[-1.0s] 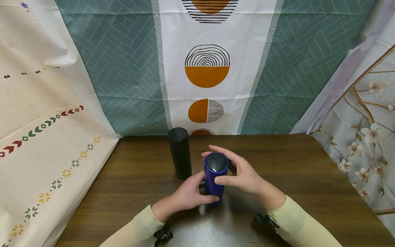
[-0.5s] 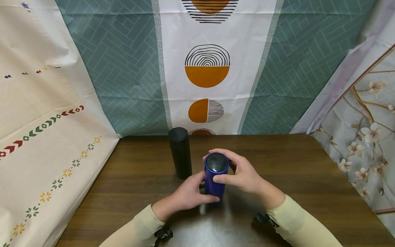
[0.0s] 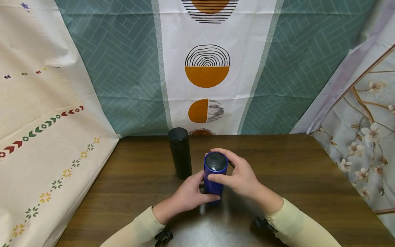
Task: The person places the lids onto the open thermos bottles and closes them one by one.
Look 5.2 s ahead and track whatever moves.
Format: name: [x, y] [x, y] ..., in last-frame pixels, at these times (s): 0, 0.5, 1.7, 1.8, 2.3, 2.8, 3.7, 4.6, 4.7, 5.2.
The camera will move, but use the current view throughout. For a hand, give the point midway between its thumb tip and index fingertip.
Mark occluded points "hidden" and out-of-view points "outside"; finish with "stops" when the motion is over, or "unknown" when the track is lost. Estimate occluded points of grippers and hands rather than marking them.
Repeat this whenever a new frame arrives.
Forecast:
left hand: [217, 185] [217, 185] [217, 188] [217, 188] [216, 184] [216, 184] [217, 189] [217, 194] [217, 193] [217, 189]
right hand: [208, 164] [208, 163] [210, 168] [210, 168] [208, 164] [208, 162] [209, 166] [209, 174] [209, 174] [208, 171]

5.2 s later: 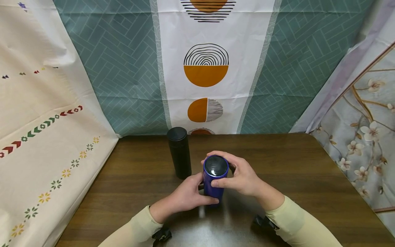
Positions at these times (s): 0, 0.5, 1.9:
blue thermos bottle: [214, 191] [215, 189] [218, 162]
blue thermos lid with black top: [215, 169] [217, 166] [221, 139]
left hand: [217, 188] [217, 187] [220, 160]
right hand: [207, 170] [209, 167] [214, 141]

